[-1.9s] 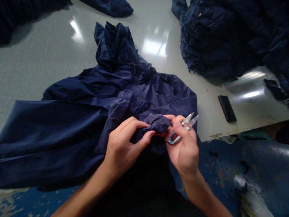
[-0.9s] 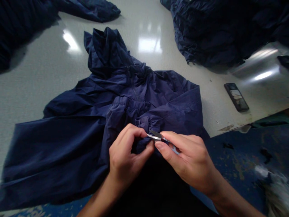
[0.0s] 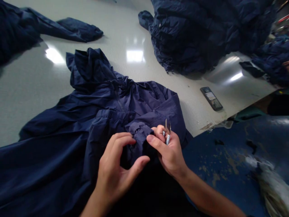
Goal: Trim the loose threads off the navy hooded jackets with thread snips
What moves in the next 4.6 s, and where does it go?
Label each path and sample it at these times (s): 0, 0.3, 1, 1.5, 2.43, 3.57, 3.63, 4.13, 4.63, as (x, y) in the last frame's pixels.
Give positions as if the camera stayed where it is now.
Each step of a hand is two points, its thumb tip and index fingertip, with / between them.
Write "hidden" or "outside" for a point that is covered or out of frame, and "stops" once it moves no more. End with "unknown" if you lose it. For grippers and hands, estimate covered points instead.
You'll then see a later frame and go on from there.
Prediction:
metal thread snips: (167, 133) (163, 140) (165, 122) (176, 124) (172, 128) (175, 134) hidden hidden hidden
navy hooded jacket: (113, 127) (115, 125) (113, 124) (107, 128) (111, 130) (110, 131) (115, 129) (117, 100) (109, 101)
left hand: (142, 151)/(136, 143) (139, 149)/(134, 132) (127, 132)/(128, 125) (126, 135)/(121, 127) (134, 143)/(129, 131) (98, 167)/(93, 141) (105, 162)/(105, 137) (99, 73)/(96, 65) unknown
right hand: (147, 136)/(163, 144) (141, 145)/(158, 151) (145, 130)/(160, 134) (151, 124)/(165, 133) (150, 135)/(166, 141) (145, 144)/(154, 150) (140, 145)/(149, 150) (109, 57)/(111, 52) (70, 30)/(93, 45)

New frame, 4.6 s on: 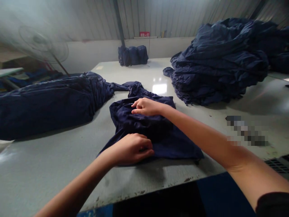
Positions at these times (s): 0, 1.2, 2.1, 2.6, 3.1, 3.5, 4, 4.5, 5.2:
navy hooded jacket: (147, 128) (147, 129) (146, 136) (174, 67) outside (252, 13) hidden hidden hidden
navy hooded jacket: hidden hidden hidden hidden hidden hidden (41, 92) (34, 105) (129, 150)
right hand: (137, 98)/(144, 102) (186, 153)/(181, 138) (197, 146)/(193, 135) unknown

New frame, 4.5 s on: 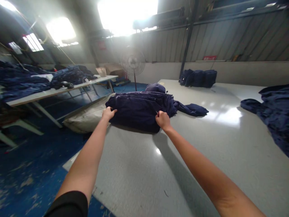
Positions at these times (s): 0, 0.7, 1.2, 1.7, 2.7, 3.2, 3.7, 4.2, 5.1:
metal thread snips: hidden outside outside outside outside (230, 171) (223, 179) (220, 182) outside
navy hooded jacket: (137, 108) (206, 202) (265, 216) (244, 196) (244, 196) (250, 206) (251, 199) (248, 196) (251, 193)
left hand: (118, 105)/(115, 102) outside outside/(201, 207) unknown
right hand: (154, 114)/(156, 112) outside outside outside outside (223, 167)/(221, 168) (222, 181)/(221, 179) (220, 184)/(221, 186) outside

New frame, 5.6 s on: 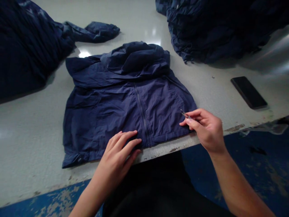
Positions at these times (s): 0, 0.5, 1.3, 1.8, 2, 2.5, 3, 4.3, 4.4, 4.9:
metal thread snips: (186, 116) (203, 124) (154, 143) (153, 143) (152, 143) (151, 142) (151, 142) (196, 115) (194, 115) (190, 119)
navy hooded jacket: (129, 105) (129, 107) (133, 103) (135, 103) (135, 102) (137, 101) (134, 101) (145, 98) (145, 98) (150, 99)
left hand: (134, 149)/(141, 141) (138, 147)/(142, 142) (140, 142)/(141, 144) (143, 143)/(141, 145) (143, 142)/(141, 146) (143, 141)/(141, 146) (142, 142)/(141, 145) (179, 127)/(183, 116) (179, 128)/(183, 116) (179, 127)/(180, 117)
right hand: (185, 118)/(185, 116) (199, 126)/(201, 123) (155, 145)/(155, 144) (153, 145)/(155, 143) (153, 145)/(156, 144) (153, 144)/(155, 144) (152, 145)/(154, 144) (195, 118)/(194, 119) (192, 118)/(192, 119) (189, 118)/(191, 122)

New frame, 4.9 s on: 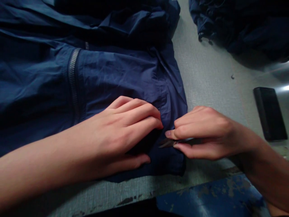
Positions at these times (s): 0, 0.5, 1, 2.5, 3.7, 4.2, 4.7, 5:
metal thread snips: (176, 142) (174, 142) (173, 142) (174, 142) (214, 123) (125, 166) (63, 216) (66, 216)
navy hooded jacket: (88, 78) (87, 79) (88, 79) (82, 80) (67, 94) (67, 94) (50, 86) (67, 86)
left hand: (151, 155)/(159, 135) (151, 151)/(160, 135) (150, 149)/(159, 134) (148, 152)/(157, 136) outside outside outside (8, 215)/(25, 194)
right hand: (175, 141)/(177, 150) (173, 143)/(176, 150) (172, 143)/(174, 150) (172, 146)/(171, 150) (222, 140)/(198, 122) (109, 172)/(120, 153) outside/(48, 211) (62, 216)/(52, 209)

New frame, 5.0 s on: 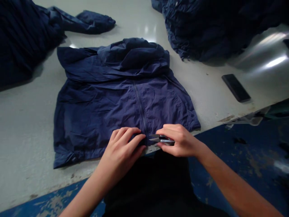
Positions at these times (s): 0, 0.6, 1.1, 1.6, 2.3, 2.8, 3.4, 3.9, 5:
metal thread snips: (162, 139) (167, 132) (159, 134) (153, 115) (151, 96) (144, 117) (48, 80) (113, 64) (178, 98)
navy hooded jacket: (124, 102) (130, 96) (127, 99) (127, 97) (132, 95) (134, 109) (144, 114) (144, 111) (127, 109)
left hand: (142, 144)/(145, 136) (146, 146)/(146, 135) (142, 131)/(141, 136) (140, 116)/(133, 129) (71, 121)/(80, 118) (102, 149)/(104, 134) (109, 143)/(111, 128) (93, 140)/(91, 123) unknown
right hand: (160, 141)/(157, 137) (161, 139)/(160, 136) (159, 137)/(156, 136) (154, 123)/(157, 125) (146, 102)/(149, 106) (140, 116)/(149, 124) (45, 82)/(55, 81) (104, 74)/(116, 79) (163, 94)/(161, 108)

